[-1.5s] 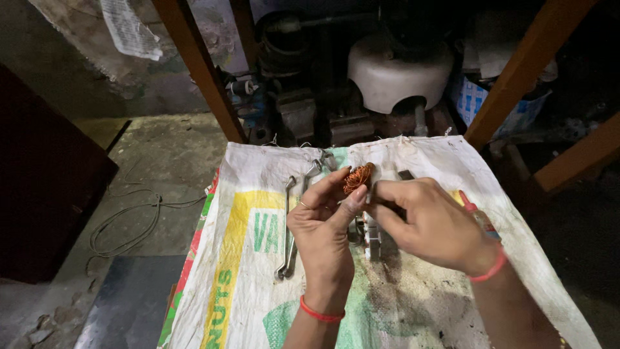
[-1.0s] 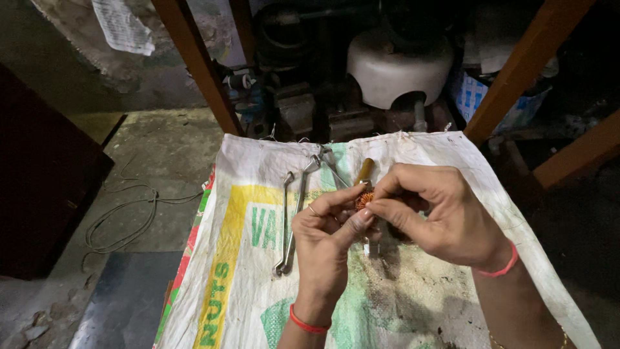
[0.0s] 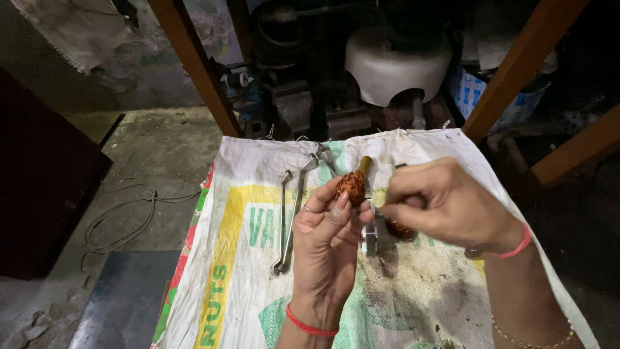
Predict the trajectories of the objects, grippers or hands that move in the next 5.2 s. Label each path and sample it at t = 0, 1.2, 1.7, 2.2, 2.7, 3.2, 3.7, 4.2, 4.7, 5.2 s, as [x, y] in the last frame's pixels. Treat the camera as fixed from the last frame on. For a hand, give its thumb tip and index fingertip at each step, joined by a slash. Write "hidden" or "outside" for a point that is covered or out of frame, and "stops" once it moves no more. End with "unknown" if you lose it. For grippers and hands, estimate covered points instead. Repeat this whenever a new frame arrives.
small copper wire bundle: [352, 187] [356, 189] [350, 178] [354, 186] [357, 186] [357, 189] [364, 192] [393, 220] [369, 201] [389, 222]
left hand: [344, 203]/[343, 181] [351, 197]/[347, 177] [353, 189]/[341, 167] [354, 193]/[349, 176] [353, 196]/[335, 165] [357, 195]/[339, 169] [357, 192]/[352, 177] [391, 227]/[392, 206] [365, 211]/[357, 190] [383, 227]/[382, 206]
right hand: [389, 210]/[402, 216] [397, 162]/[396, 170] [371, 208]/[378, 205] [389, 210]/[387, 209] [405, 199]/[381, 191] [385, 216]/[375, 208] [384, 216]/[396, 218] [398, 200]/[398, 210] [395, 224]/[412, 245] [398, 205]/[407, 221]

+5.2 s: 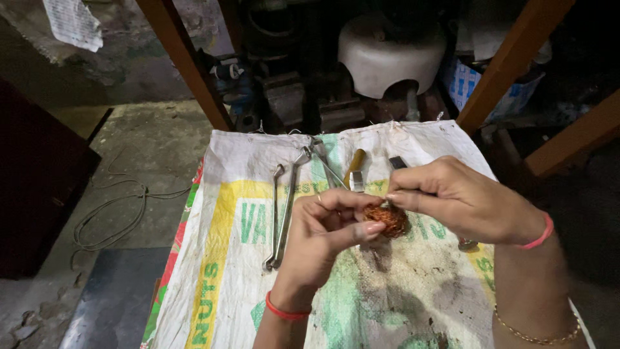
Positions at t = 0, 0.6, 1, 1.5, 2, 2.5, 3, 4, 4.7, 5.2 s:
small copper wire bundle: [383, 216] [357, 186] [337, 182] [388, 222] [348, 179] [347, 175] [387, 218] [354, 180] [348, 185] [354, 175]
left hand: [377, 221]/[376, 200] [348, 195]/[345, 176] [347, 186]/[344, 174] [384, 226]/[386, 209] [337, 187]/[335, 171] [349, 181]/[342, 169] [382, 226]/[381, 209] [354, 185]/[352, 175] [351, 189]/[347, 185] [335, 183]/[339, 179]
right hand: [392, 198]/[401, 215] [370, 212]/[384, 228] [377, 197]/[395, 215] [380, 196]/[393, 216] [372, 216]/[384, 228] [387, 211]/[408, 236] [380, 197]/[394, 220] [391, 203]/[403, 219] [377, 186]/[385, 203] [368, 201]/[374, 214]

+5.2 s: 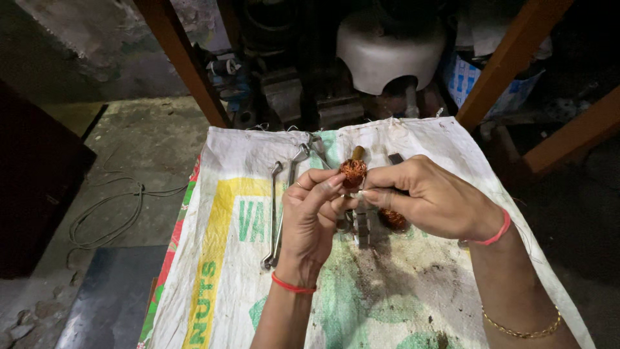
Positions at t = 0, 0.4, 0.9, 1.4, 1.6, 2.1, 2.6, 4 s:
small copper wire bundle: [353, 173] [353, 177] [381, 210] [356, 188] [351, 180] [359, 181] [382, 199] [362, 196]
left hand: [333, 181]/[337, 177] [342, 184]/[342, 164] [367, 217]/[365, 197] [358, 198]/[353, 169] [346, 188]/[341, 164] [353, 192]/[348, 169] [370, 207]/[372, 185] [360, 204]/[356, 181]
right hand: [367, 199]/[373, 211] [365, 194]/[381, 209] [367, 194]/[369, 207] [376, 197]/[376, 200] [365, 202]/[365, 207] [372, 203]/[373, 205] [389, 203]/[379, 210] [370, 188]/[366, 190]

